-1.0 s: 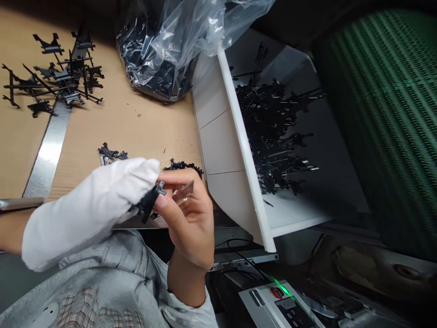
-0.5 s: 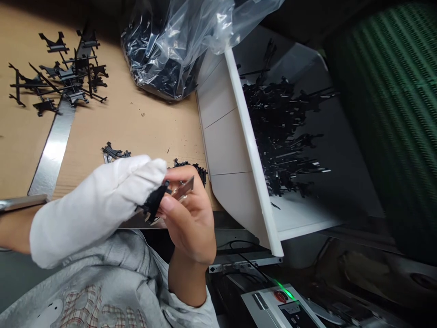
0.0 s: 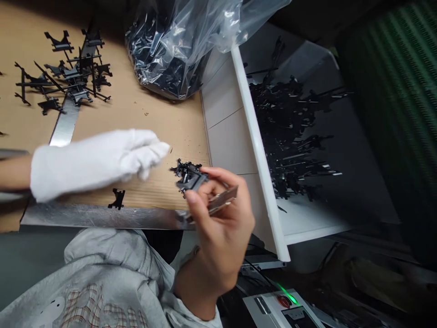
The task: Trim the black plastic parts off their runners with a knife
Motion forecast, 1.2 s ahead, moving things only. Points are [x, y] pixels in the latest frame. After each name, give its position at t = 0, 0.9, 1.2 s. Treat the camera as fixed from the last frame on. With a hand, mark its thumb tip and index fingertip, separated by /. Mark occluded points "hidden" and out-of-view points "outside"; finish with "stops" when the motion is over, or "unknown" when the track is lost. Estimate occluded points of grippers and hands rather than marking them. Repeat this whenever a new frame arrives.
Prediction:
utility knife: [212, 205] [181, 200] [183, 209]
black plastic part: hidden [147, 170] [158, 187]
right hand: [181, 185]/[197, 171] [158, 192]/[159, 181] [164, 188]/[168, 199]

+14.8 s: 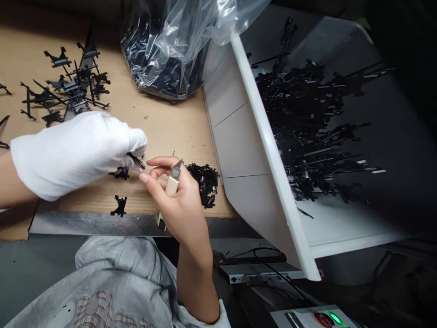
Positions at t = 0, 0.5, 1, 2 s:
utility knife: [171, 189] [182, 201] [170, 213] [167, 213]
black plastic part: hidden [161, 175] [156, 215] [155, 222]
right hand: [139, 172]/[146, 167] [152, 181]/[165, 192] [139, 222]/[152, 208] [142, 237]/[152, 212]

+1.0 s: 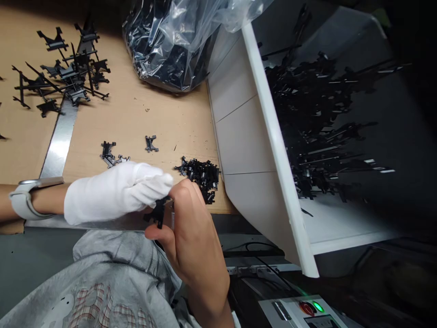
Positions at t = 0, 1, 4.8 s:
utility knife: [172, 210] [169, 209] [179, 224]
right hand: [140, 218]/[153, 203] [144, 234]/[152, 208] [162, 227]/[164, 172]

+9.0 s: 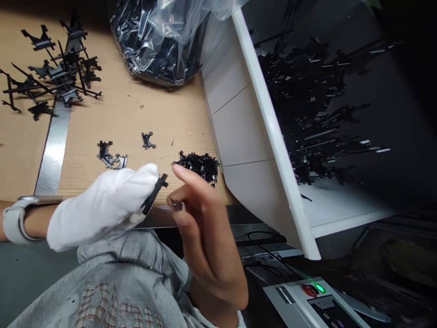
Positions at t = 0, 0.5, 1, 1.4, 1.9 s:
utility knife: [175, 207] [175, 203] [164, 198] [166, 193] hidden
right hand: [168, 211]/[168, 172] [168, 205]/[163, 204] [130, 207]/[153, 206] [135, 192]/[156, 208] [137, 208]/[149, 190]

